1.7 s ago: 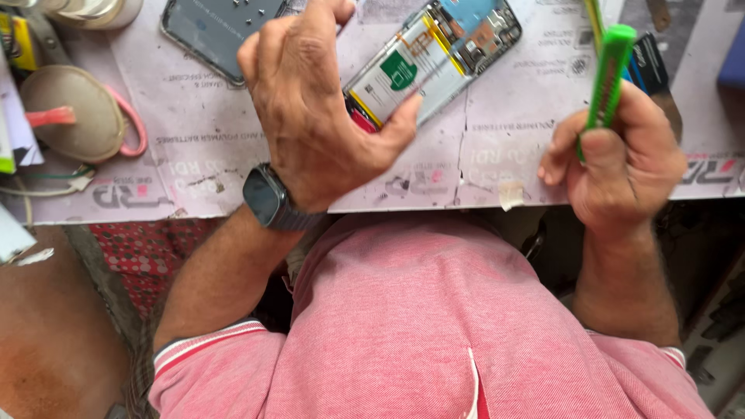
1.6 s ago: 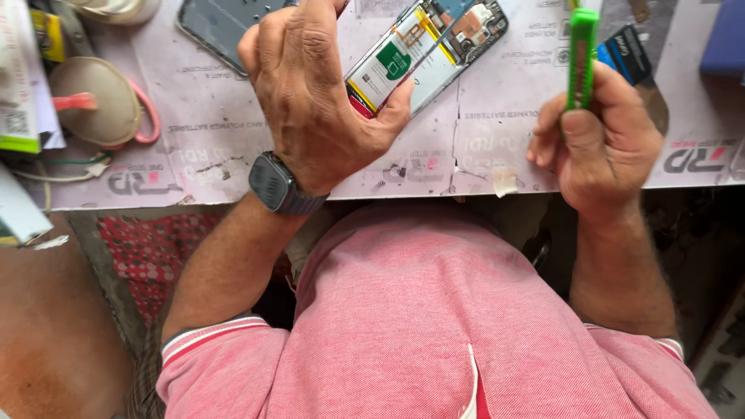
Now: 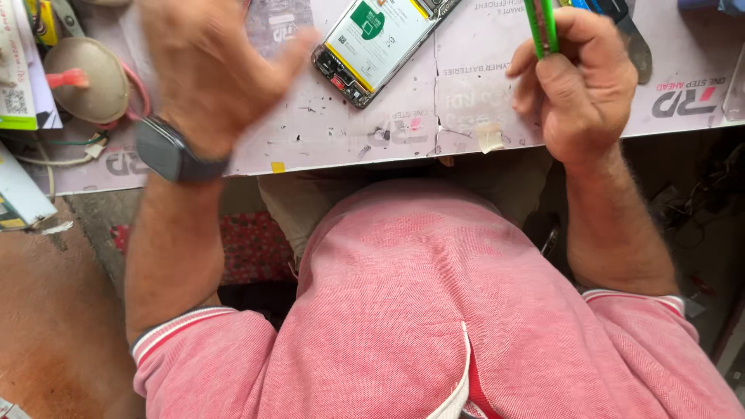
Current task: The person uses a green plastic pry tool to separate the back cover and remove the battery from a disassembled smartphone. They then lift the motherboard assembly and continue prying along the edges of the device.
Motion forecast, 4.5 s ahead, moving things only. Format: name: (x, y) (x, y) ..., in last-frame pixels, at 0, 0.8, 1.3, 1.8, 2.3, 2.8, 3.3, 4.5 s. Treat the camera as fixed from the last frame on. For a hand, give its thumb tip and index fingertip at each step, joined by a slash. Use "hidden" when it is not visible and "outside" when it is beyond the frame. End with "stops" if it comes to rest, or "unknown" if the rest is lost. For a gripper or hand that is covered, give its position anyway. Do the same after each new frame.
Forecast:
opened smartphone with exposed battery: (387, 35) (403, 39) (420, 46) (445, 55) (449, 53) (441, 45) (436, 47) (427, 47)
green plastic cutter tool: (540, 23) (524, 11) hidden hidden hidden hidden outside outside
left hand: (304, 50)/outside (372, 115)/(356, 8) (375, 52)/(370, 14) (409, 21)/(423, 26) (408, 24)/(433, 26) (423, 59)/outside (413, 31)/(426, 12) (406, 37)/outside
right hand: (550, 53)/(543, 25) (472, 21)/(488, 11) outside/(546, 7) outside outside outside (466, 9)/(473, 10) (488, 20)/(482, 23)

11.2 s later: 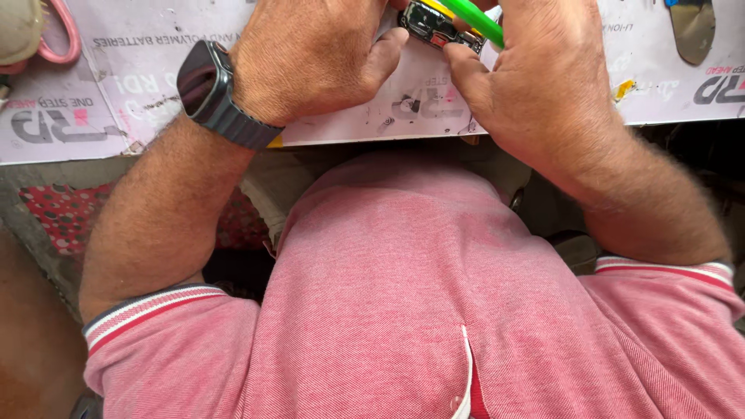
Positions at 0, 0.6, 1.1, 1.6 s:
opened smartphone with exposed battery: (448, 14) (444, 6) outside outside
right hand: (464, 58)/(477, 9) (448, 50)/(487, 4) outside outside

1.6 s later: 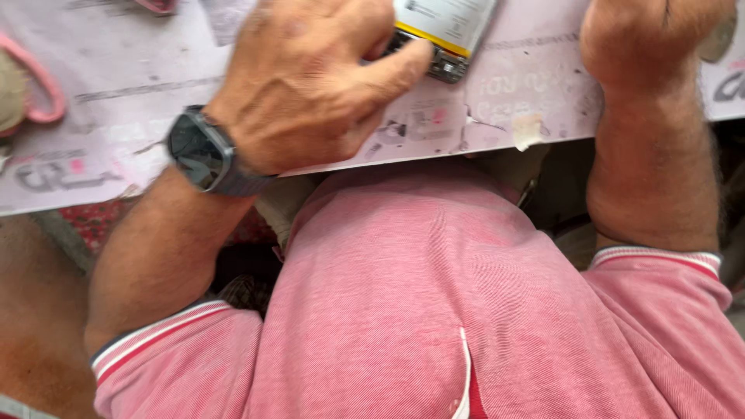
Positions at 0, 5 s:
opened smartphone with exposed battery: (445, 21) (456, 32)
left hand: (386, 85)/(404, 62) (376, 206)/(362, 193)

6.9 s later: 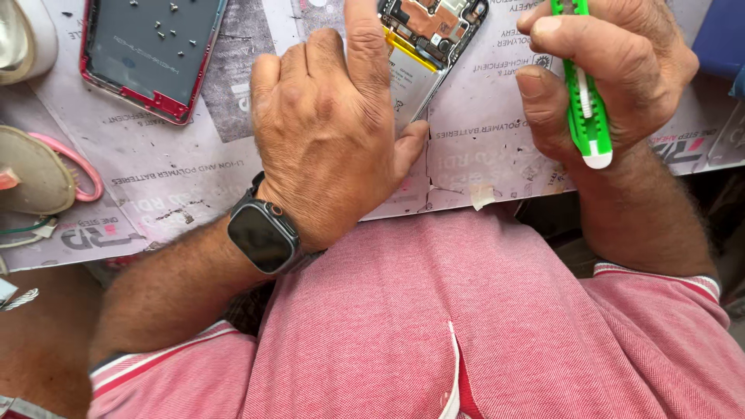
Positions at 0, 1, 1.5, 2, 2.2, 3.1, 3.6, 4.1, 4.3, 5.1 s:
opened smartphone with exposed battery: (410, 58) (441, 75) (436, 59) (434, 71) (427, 66) (436, 61) (451, 44) (486, 93) (496, 116) (489, 140)
green plastic cutter tool: (581, 79) (646, 49) (670, 15) (663, 26) (582, 78) (569, 63) stops
left hand: (417, 123)/outside (437, 146)/(428, 73) (405, 90)/(433, 24) (400, 96)/(426, 26) (392, 91)/(417, 16) (372, 67)/(421, 6) (411, 75)/outside (419, 68)/(402, 52) (422, 64)/(402, 37) (437, 101)/(419, 94)
right hand: (516, 77)/(551, 31) (550, 25)/(561, 14) (530, 7)/(517, 3) outside (567, 57)/(571, 45) (462, 47)/(480, 13) (413, 121)/outside (522, 183)/(393, 1) (516, 206)/(394, 30) (524, 221)/(397, 60)

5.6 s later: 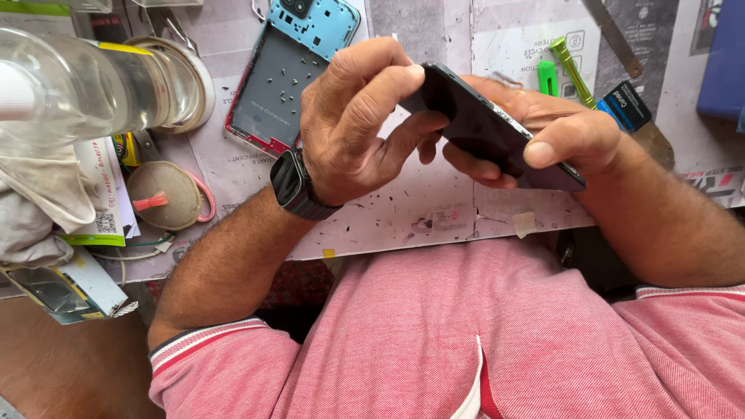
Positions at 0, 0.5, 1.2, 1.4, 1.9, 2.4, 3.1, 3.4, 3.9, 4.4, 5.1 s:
opened smartphone with exposed battery: (489, 130) (481, 127) (482, 114) (487, 122) (485, 135) (474, 155) (478, 149) (508, 146) (493, 115) (441, 114) (441, 118)
left hand: (447, 115)/(416, 73) (452, 126)/(415, 62) (424, 106)/(408, 52) (427, 120)/(431, 76) (464, 181)/(502, 189) (456, 175)/(491, 188) (470, 185)/(487, 182) (429, 93)/(393, 54) (409, 78)/(411, 51) (410, 95)/(428, 70) (414, 103)/(407, 63)
right hand: (537, 162)/(428, 117) (547, 121)/(427, 142) (534, 149)/(430, 73) (531, 132)/(423, 81) (486, 96)/(444, 119) (459, 118)/(458, 145) (462, 119)/(456, 157) (538, 99)/(448, 119) (521, 107)/(441, 88) (438, 163)/(443, 61) (465, 139)/(460, 98)

